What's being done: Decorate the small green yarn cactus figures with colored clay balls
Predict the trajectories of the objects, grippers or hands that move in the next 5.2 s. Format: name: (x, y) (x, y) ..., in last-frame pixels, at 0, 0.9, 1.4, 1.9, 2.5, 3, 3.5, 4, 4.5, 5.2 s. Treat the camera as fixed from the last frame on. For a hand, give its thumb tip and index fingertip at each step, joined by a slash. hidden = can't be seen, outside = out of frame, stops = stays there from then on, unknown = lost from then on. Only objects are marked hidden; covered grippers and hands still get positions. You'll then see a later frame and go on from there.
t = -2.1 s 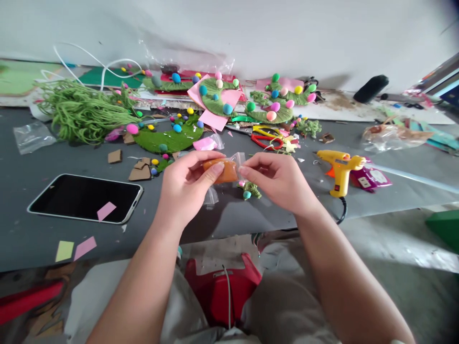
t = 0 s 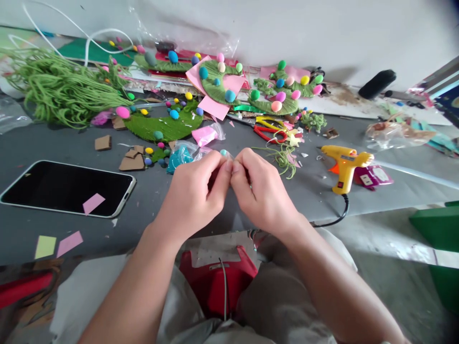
small plastic bag of orange clay: hidden (234, 159) (225, 170) (225, 176) (224, 174) (218, 165) (222, 164) (190, 156) (189, 161) (185, 160)
small orange clay piece: hidden hidden hidden hidden hidden hidden hidden (254, 144) (249, 153) hidden
left hand: (233, 167)/(223, 184) (226, 170)/(222, 149) (229, 181)/(236, 155) (224, 182)/(237, 157) (224, 179)/(240, 156) (215, 173)/(227, 152) (219, 171)/(230, 155) (196, 161)/(196, 143) (193, 169)/(195, 150) (186, 166)/(206, 145)
right hand: (232, 165)/(244, 179) (249, 153)/(252, 168) (247, 164)/(247, 164) (234, 180)/(228, 171) (234, 172)/(235, 175) (244, 158)/(238, 163) (257, 144)/(253, 156) (265, 137)/(249, 148) (249, 144)/(242, 158) (230, 157)/(227, 149)

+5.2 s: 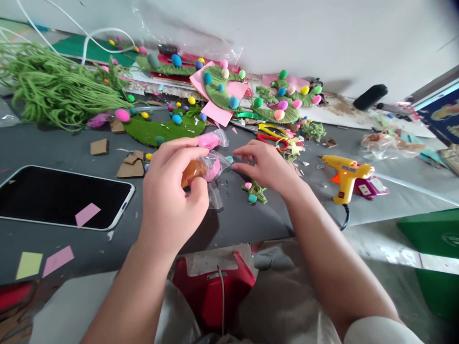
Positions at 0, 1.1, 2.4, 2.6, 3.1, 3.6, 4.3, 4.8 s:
small plastic bag of orange clay: (194, 171) (173, 178) stops
teal clay lump: (229, 160) hidden (258, 166) (249, 166) (248, 170) (238, 172) (230, 168) (231, 173)
left hand: (192, 177)/(215, 156) (254, 192)/(266, 172) (234, 179)/(244, 171) (237, 179)/(243, 173) (239, 180)/(249, 168) (239, 180)/(237, 161) (236, 176)/(229, 153) (239, 170)/(238, 157)
right hand: (234, 165)/(231, 156) (255, 187)/(255, 195) (286, 152)/(275, 163) (282, 155)/(271, 153) (272, 159)/(262, 168) (268, 164)/(255, 172) (256, 182)/(249, 186) (257, 191)/(252, 191)

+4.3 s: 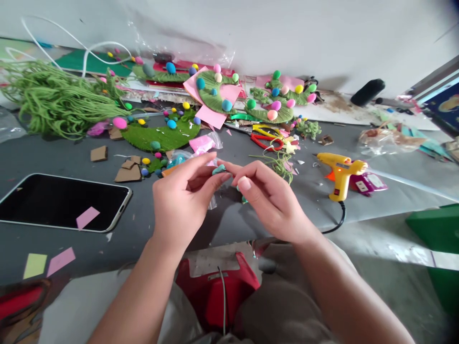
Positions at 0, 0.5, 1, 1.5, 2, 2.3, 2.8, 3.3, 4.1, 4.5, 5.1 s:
teal clay lump: (219, 169) (220, 174) (221, 179) (223, 183) hidden hidden hidden hidden hidden hidden hidden
left hand: (225, 177)/(218, 155) (227, 171)/(226, 159) (227, 173)/(225, 165) (227, 183)/(235, 177) (227, 176)/(232, 163) (236, 176)/(238, 177) (226, 166)/(229, 174) (239, 178)/(239, 184) (244, 183)/(243, 172) (240, 181)/(242, 184) (241, 182)/(241, 182)
right hand: (240, 182)/(236, 186) (241, 190)/(237, 191) (263, 164)/(253, 176) (252, 170)/(245, 177) (240, 185)/(238, 168) (238, 183)/(231, 175) (252, 169)/(249, 167) (241, 178)/(234, 178) (254, 161)/(247, 160) (247, 164)/(241, 166) (249, 164)/(244, 167)

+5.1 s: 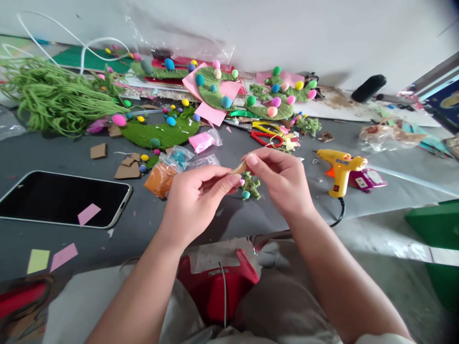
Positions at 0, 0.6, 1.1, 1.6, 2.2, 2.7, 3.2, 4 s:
small orange clay piece: (241, 168) (249, 166) (242, 169) (244, 169) (243, 167) (243, 169) (234, 177) hidden
left hand: (241, 178)/(241, 178) (249, 188)/(244, 175) (247, 184)/(246, 177) (244, 182)/(243, 181) (245, 184)/(244, 175) (244, 183)/(243, 180) (244, 191)/(240, 186) (191, 166)/(171, 121)
right hand: (249, 160)/(244, 163) (252, 159)/(247, 163) (253, 159)/(246, 160) (254, 157)/(251, 158) (254, 157)/(249, 157) (249, 160)/(246, 161) (236, 180)/(225, 175) (226, 178)/(227, 174)

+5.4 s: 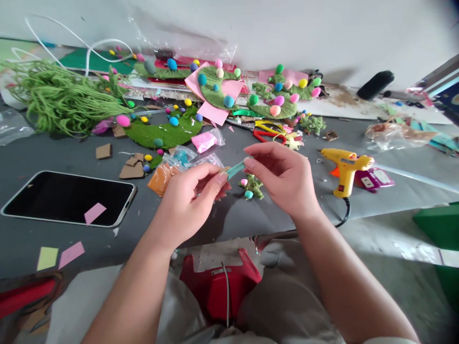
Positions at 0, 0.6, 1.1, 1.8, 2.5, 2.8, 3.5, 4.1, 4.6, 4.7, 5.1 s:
teal clay lump: (235, 170) (233, 173) (232, 175) (239, 169) (238, 173) (241, 170) (244, 167) (245, 167) (243, 169) (236, 178) (241, 167)
left hand: (230, 178)/(230, 181) (235, 183)/(232, 187) (240, 187)/(239, 186) (238, 183)/(239, 186) (247, 200)/(244, 183) (242, 183)/(242, 193) (250, 194)/(246, 180) (251, 196)/(247, 181) (250, 192)/(247, 184) (255, 201)/(249, 186) (250, 192)/(246, 181)
right hand: (246, 162)/(244, 155) (239, 167)/(239, 169) (233, 176)/(227, 175) (245, 160)/(245, 160) (238, 173)/(235, 157) (239, 165)/(241, 165) (256, 153)/(252, 156) (255, 154)/(251, 153) (250, 159)/(247, 154) (230, 183)/(229, 165) (251, 161)/(248, 146)

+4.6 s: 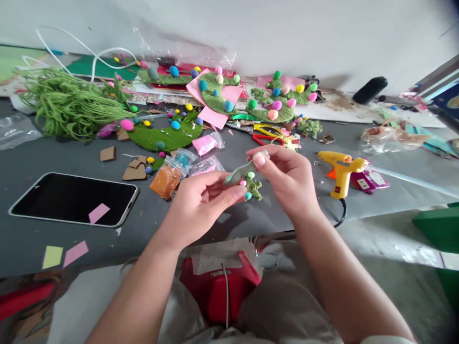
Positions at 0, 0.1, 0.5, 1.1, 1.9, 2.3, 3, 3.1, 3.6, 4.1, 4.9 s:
teal clay lump: (242, 171) (235, 179) (240, 169) (238, 171) (245, 167) (241, 169) (237, 170) (236, 167) (247, 169) (236, 177) (243, 184)
left hand: (248, 192)/(245, 185) (252, 201)/(248, 187) (248, 193)/(244, 182) (252, 192)/(250, 176) (250, 192)/(245, 173) (244, 183)/(245, 179) (240, 176)/(245, 169) (238, 173)/(240, 168) (245, 182)/(241, 175) (246, 184)/(239, 177) (246, 192)/(244, 185)
right hand: (248, 161)/(245, 156) (229, 184)/(228, 167) (248, 163)/(246, 149) (232, 176)/(229, 160) (250, 162)/(246, 155) (253, 155)/(251, 158) (244, 169)/(239, 168) (245, 170)/(237, 162) (258, 152)/(254, 160) (240, 165)/(237, 168) (241, 191)/(231, 185)

